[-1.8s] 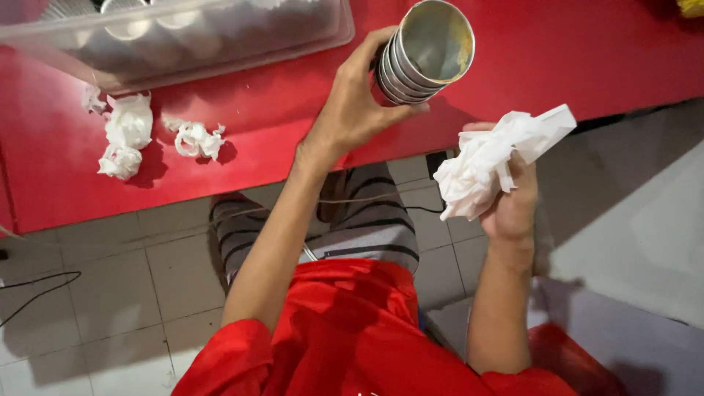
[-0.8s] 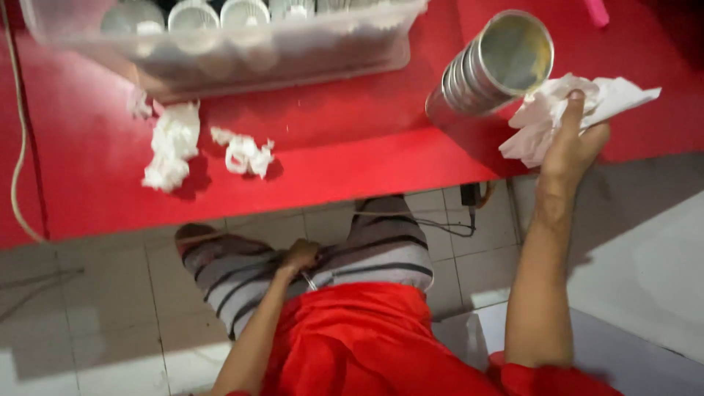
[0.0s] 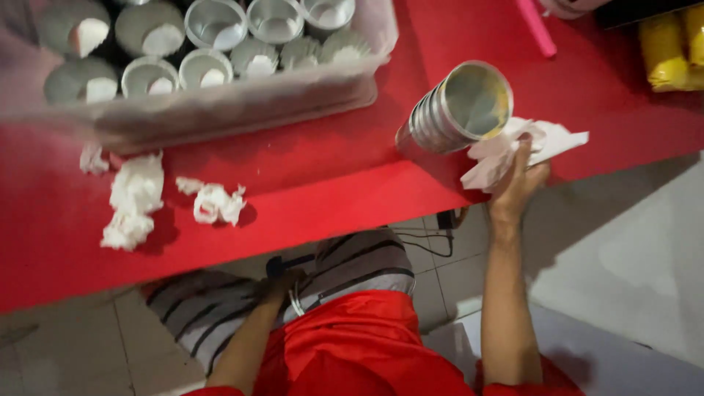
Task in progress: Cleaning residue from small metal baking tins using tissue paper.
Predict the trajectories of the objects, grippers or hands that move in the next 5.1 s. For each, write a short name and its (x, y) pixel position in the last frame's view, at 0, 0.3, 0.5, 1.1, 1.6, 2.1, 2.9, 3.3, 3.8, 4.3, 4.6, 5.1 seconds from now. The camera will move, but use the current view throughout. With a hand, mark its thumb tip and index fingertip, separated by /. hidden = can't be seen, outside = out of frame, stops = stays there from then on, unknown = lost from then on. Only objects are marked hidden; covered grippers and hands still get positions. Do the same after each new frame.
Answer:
stack of tall metal tins: (443, 116) (443, 116) (443, 116) (443, 116) (443, 116) (443, 116) (460, 68) (466, 72) (486, 85) (496, 75) (503, 68) (460, 79)
tall metal tin with yellow residue: (475, 101) (475, 101) (475, 101) (475, 101) (475, 101) (475, 101) (494, 47) (503, 47) (506, 49) (532, 30) (406, 78) (247, 171)
bunch of white tissue sheets: (517, 152) (511, 138) (504, 156) (507, 129) (408, 221) (358, 195) (360, 115) (360, 104) (342, 115) stops
left hand: (303, 268)/(302, 272) (306, 275)/(298, 270) (304, 254)/(304, 257) (297, 262)/(289, 268) (376, 298)/(351, 208) (345, 209)/(318, 159) (368, 137)/(344, 86) (404, 122)/(361, 56) (528, 99)/(485, 8) (553, 86)/outside (435, 140)/(367, 27) (286, 196)/(212, 147)
right hand: (520, 136)/(520, 137) (517, 121)/(515, 125) (505, 143)/(502, 145) (513, 101)/(520, 100) (414, 217)/(419, 197) (382, 197)/(385, 178) (415, 109)/(459, 50) (441, 102)/(490, 47) (454, 99)/(497, 60) (459, 108)/(509, 60) (464, 105)/(521, 52) (406, 140)/(409, 116)

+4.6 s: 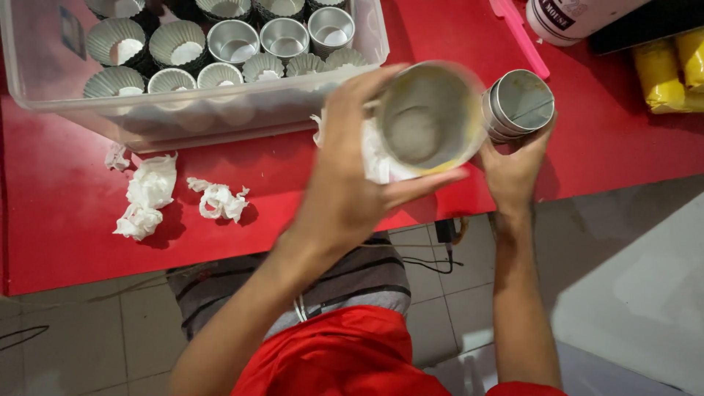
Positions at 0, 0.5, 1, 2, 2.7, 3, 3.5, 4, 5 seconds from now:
stack of tall metal tins: (515, 110) (469, 127) stops
tall metal tin with yellow residue: (429, 118) (264, 198) (256, 192) (266, 181) (276, 180) stops
bunch of white tissue sheets: (368, 152) (368, 152) (368, 152) (368, 152) (368, 152) (368, 152) (368, 152) (368, 152) (389, 126)
small crumpled tissue wad: (221, 201) (221, 201) (221, 201) (221, 201) (221, 201) (162, 197) (99, 206) (73, 207) (5, 208)
large crumpled tissue wad: (146, 195) (146, 195) (146, 195) (146, 195) (146, 195) (143, 177) (113, 181) (78, 171) (61, 197)
left hand: (453, 174)/(395, 72) (303, 221)/(238, 172) (302, 218)/(221, 164) (295, 210)/(228, 159) (229, 234)/(213, 201) (180, 222)/(165, 212) (140, 218)/(94, 210) (95, 197)/(41, 164) (302, 213)/(253, 167)
right hand: (475, 141)/(530, 95) (421, 172)/(425, 150) (403, 160)/(402, 141) (386, 152)/(390, 125) (402, 162)/(405, 135) (397, 179)/(409, 146) (407, 178)/(416, 147) (415, 184)/(423, 151) (461, 118)/(463, 113)

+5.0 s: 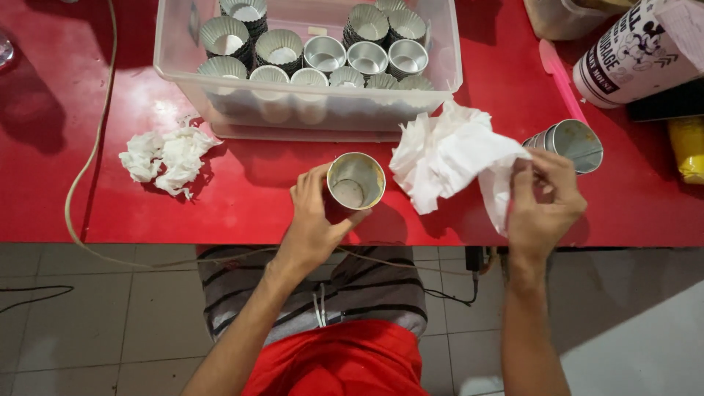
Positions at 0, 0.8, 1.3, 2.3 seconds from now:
stack of tall metal tins: (563, 147) (563, 147) (548, 157) (571, 157)
tall metal tin with yellow residue: (354, 184) (343, 179) (342, 180) (336, 179)
bunch of white tissue sheets: (456, 157) (449, 173) (446, 180) (466, 183)
left hand: (371, 214)/(340, 168) (361, 207)/(327, 163) (357, 210)/(328, 167) (353, 213)/(315, 163)
right hand: (520, 160)/(522, 156) (500, 203)/(508, 185) (507, 182)/(551, 164) (539, 194)/(550, 187)

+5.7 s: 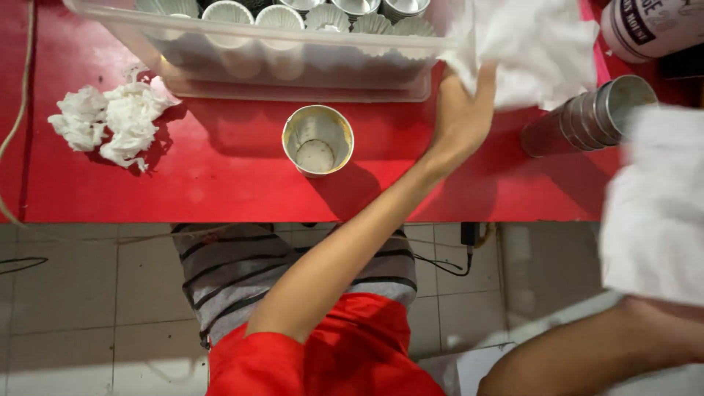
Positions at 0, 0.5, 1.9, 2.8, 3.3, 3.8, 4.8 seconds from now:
tall metal tin with yellow residue: (318, 142) (318, 142) (308, 165) (320, 186) (327, 191) (327, 191) (312, 183)
bunch of white tissue sheets: (523, 49) (483, 72) stops
single white tissue sheet: (657, 204) (523, 222) (397, 201) (338, 220) (342, 208) (342, 203) (350, 202)
left hand: (491, 69)/(487, 78) (485, 164)/(453, 139) (317, 198)/(280, 135) (328, 208)/(302, 151) (312, 222)/(309, 157) (324, 205)/(313, 155) (320, 197)/(287, 147)
right hand: outside/(698, 224) (584, 226)/(585, 186) (391, 206)/(399, 169) (343, 219)/(326, 194) (362, 236)/(334, 201) (338, 202)/(328, 185) (350, 204)/(345, 190)

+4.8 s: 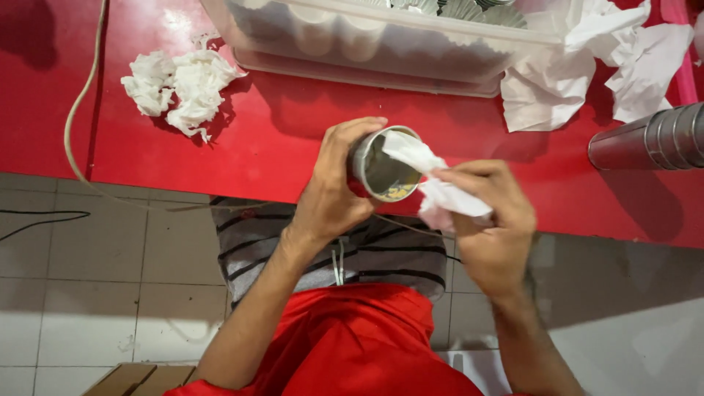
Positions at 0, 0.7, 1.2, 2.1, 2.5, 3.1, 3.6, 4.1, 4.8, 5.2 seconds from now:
tall metal tin with yellow residue: (386, 164) (394, 189) (394, 187) (390, 184) (388, 176) (383, 175) (388, 176) (379, 181) (389, 188) (393, 189)
single white tissue sheet: (438, 187) (395, 221) (404, 213) (407, 198) (407, 219) (387, 218) (383, 205) (388, 204) (390, 220) (390, 224)
left hand: (398, 179)/(381, 123) (412, 185)/(407, 157) (417, 180)/(405, 151) (407, 176)/(398, 147) (398, 187)/(395, 143) (394, 184)/(386, 141) (412, 180)/(395, 147) (408, 181)/(392, 145) (418, 190)/(403, 153) (422, 197)/(406, 155)
right hand: (437, 189)/(436, 175) (402, 236)/(392, 212) (404, 218)/(401, 204) (431, 185)/(402, 178) (391, 219)/(381, 199) (380, 215)/(381, 204) (385, 206)/(375, 206) (399, 214)/(380, 203) (399, 216)/(382, 202) (393, 222)/(380, 212)

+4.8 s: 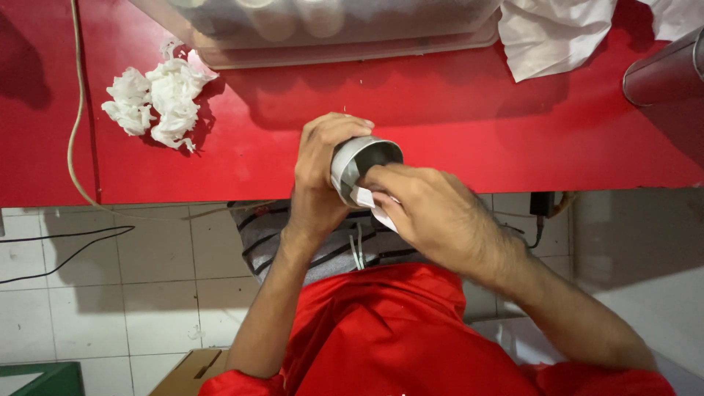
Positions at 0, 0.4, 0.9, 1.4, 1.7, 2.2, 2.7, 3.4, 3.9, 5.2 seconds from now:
single white tissue sheet: (374, 205) (376, 208) (364, 213) (362, 210) (363, 217) (352, 206) (356, 206) (356, 203) (358, 204) (393, 185)
left hand: (399, 167)/(371, 129) (403, 175)/(375, 131) (390, 161)/(365, 128) (378, 179)/(368, 129) (389, 184)/(370, 133) (381, 174)/(365, 129) (388, 171)/(367, 129) (389, 173)/(367, 128) (390, 172)/(371, 128) (391, 180)/(355, 119)
right hand: (382, 199)/(364, 185) (379, 205)/(365, 196) (356, 197)/(345, 192) (354, 195)/(347, 182) (356, 205)/(345, 192) (349, 189)/(342, 175) (351, 186)/(343, 172) (352, 186)/(348, 166) (354, 187)/(346, 170) (399, 194)/(384, 176)

